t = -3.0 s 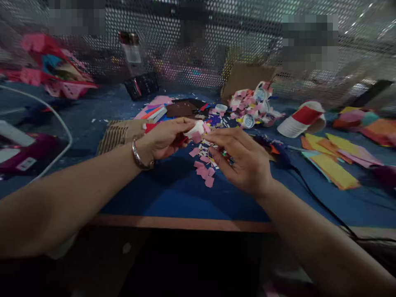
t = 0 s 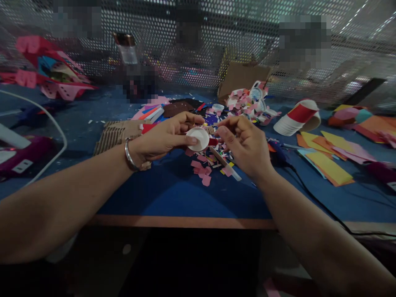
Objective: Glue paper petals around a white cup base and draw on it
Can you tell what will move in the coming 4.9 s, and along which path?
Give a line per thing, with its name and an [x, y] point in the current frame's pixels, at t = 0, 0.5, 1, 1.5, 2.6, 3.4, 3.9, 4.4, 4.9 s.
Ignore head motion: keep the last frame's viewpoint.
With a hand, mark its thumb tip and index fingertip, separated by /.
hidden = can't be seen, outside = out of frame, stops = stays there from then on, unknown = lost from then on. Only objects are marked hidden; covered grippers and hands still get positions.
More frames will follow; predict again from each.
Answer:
white cup base with paper petals: [198, 139] [205, 137] [197, 123] [201, 135] [204, 139] stops
blue hot glue gun: [275, 148] [275, 148] [270, 144] [268, 141] [257, 129] [258, 127] [258, 127] [260, 126] [261, 125]
left hand: [202, 144]/[202, 124] [205, 147]/[203, 139] [200, 129]/[195, 122] [201, 136]/[196, 129] [203, 148]/[197, 135] [204, 148]/[197, 136] [204, 148]/[194, 137] [208, 148]/[194, 137] [206, 146]/[195, 137]
right hand: [215, 128]/[218, 131] [207, 135]/[214, 130] [248, 132]/[251, 134] [269, 148]/[281, 146] [259, 144]/[272, 141] [260, 143]/[274, 148] [260, 141]/[274, 151] stops

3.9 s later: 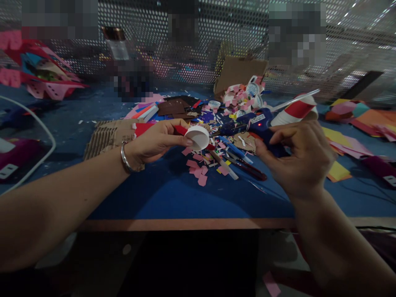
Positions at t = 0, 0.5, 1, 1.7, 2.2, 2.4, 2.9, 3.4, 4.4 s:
white cup base with paper petals: [197, 138] [199, 136] [198, 138] [199, 144] [199, 143] [199, 143] [201, 135] [199, 136] [180, 117]
blue hot glue gun: [254, 124] [256, 122] [257, 121] [253, 124] [253, 124] [252, 124] [268, 123] [269, 128] [262, 142]
left hand: [197, 147]/[187, 136] [202, 147]/[188, 136] [200, 145]/[189, 136] [193, 146]/[192, 142] [193, 146]/[193, 142] [193, 145]/[193, 142] [202, 140]/[194, 132] [198, 146]/[190, 135] [175, 122]/[171, 116]
right hand: [257, 139]/[270, 148] [259, 135]/[273, 147] [258, 136]/[273, 147] [254, 138]/[268, 149] [255, 140]/[268, 153] [255, 139]/[267, 154] [264, 133]/[278, 143] [267, 137]/[282, 137] [195, 167]/[201, 167]

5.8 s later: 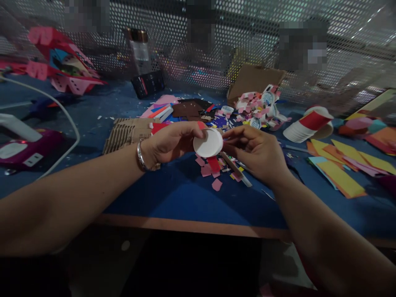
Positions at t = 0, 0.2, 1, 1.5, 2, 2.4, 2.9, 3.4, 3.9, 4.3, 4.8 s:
white cup base with paper petals: [208, 143] [207, 150] [212, 156] [216, 155] [216, 159] [217, 156] [217, 158] [215, 160] [212, 143] [208, 143] [210, 149]
pink paper petal: [222, 134] [221, 140] [223, 143] [225, 140] [225, 143] [225, 142] [225, 142] [225, 143] hidden hidden hidden
left hand: [206, 137]/[200, 136] [207, 147]/[202, 142] [216, 156]/[212, 153] [220, 154]/[216, 152] [221, 158]/[216, 156] [222, 156]/[218, 154] [225, 159]/[219, 156] [220, 159]/[218, 157] [216, 139]/[211, 139] [212, 138]/[210, 138] [212, 144]/[212, 143]
right hand: [214, 147]/[221, 138] [216, 147]/[220, 137] [221, 147]/[225, 138] [219, 153]/[221, 136] [222, 155]/[221, 137] [221, 154]/[221, 137] [222, 156]/[222, 137] [221, 155]/[223, 136] [228, 150]/[232, 136] [220, 160]/[224, 146] [218, 160]/[219, 146]

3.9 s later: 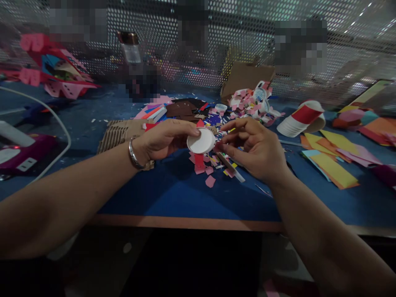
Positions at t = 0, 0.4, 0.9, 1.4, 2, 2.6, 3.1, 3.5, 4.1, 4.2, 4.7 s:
white cup base with paper petals: [200, 141] [199, 141] [201, 146] [201, 149] [197, 140] [192, 130] [191, 130] [191, 131] [197, 144] [198, 148] [200, 153]
pink paper petal: hidden hidden hidden hidden [204, 148] [199, 139] [198, 139] [198, 139] [205, 157] [206, 159] hidden
pink paper petal: hidden hidden hidden hidden hidden hidden [209, 170] [209, 170] [220, 140] [221, 142] [211, 148]
left hand: [204, 137]/[199, 137] [202, 136]/[201, 136] [203, 142]/[202, 141] [204, 143]/[201, 145] [202, 133]/[200, 133] [198, 124]/[196, 126] [197, 122]/[196, 129] [196, 123]/[197, 128] [205, 141]/[200, 137] [206, 146]/[200, 141] [209, 153]/[198, 146]
right hand: [217, 147]/[220, 133] [209, 157]/[213, 143] [207, 157]/[208, 144] [206, 159]/[207, 144] [213, 151]/[214, 137] [212, 151]/[211, 152] [210, 175]/[209, 175] [211, 170]/[209, 171] [225, 143]/[222, 146] [225, 142]/[221, 146] [220, 149]/[213, 152]

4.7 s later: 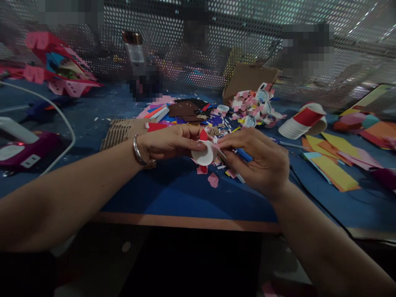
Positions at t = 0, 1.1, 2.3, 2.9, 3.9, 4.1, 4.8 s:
white cup base with paper petals: [204, 153] [202, 155] [204, 154] [201, 161] [203, 148] [203, 147] [204, 143]
pink paper petal: [215, 148] [215, 150] [216, 149] [211, 148] [214, 136] [214, 136] [216, 131]
left hand: [212, 152]/[201, 146] [214, 152]/[205, 149] [209, 156]/[205, 147] [212, 164]/[207, 158] [213, 145]/[210, 145] [214, 145]/[212, 144] [216, 138]/[209, 139]
right hand: [223, 149]/[216, 152] [222, 151]/[212, 155] [222, 150]/[213, 148] [212, 153]/[209, 153] [225, 146]/[208, 139] [222, 148]/[205, 138] [220, 145]/[213, 131]

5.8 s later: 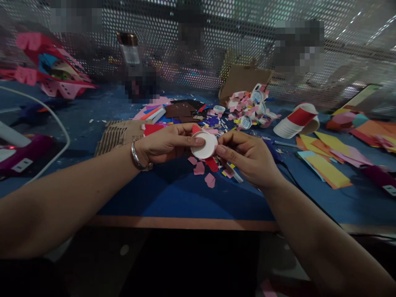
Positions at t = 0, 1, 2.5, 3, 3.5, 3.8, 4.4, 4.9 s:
white cup base with paper petals: [203, 144] [204, 144] [205, 137] [211, 137] [209, 146] [213, 158] [199, 174] [190, 178]
pink paper petal: [212, 131] [213, 131] hidden [198, 133] hidden hidden hidden hidden
left hand: [209, 143]/[201, 138] [209, 142]/[201, 138] [212, 149]/[206, 140] [216, 149]/[209, 139] [214, 155]/[208, 145] [217, 151]/[208, 140] [201, 170]/[204, 155] [191, 176]/[197, 159]
right hand: [209, 152]/[217, 152] [211, 151]/[216, 152] [216, 136]/[223, 142] [226, 132]/[226, 141] [216, 143]/[220, 141] [213, 146]/[216, 144] [195, 168]/[200, 164] [197, 165]/[200, 161]

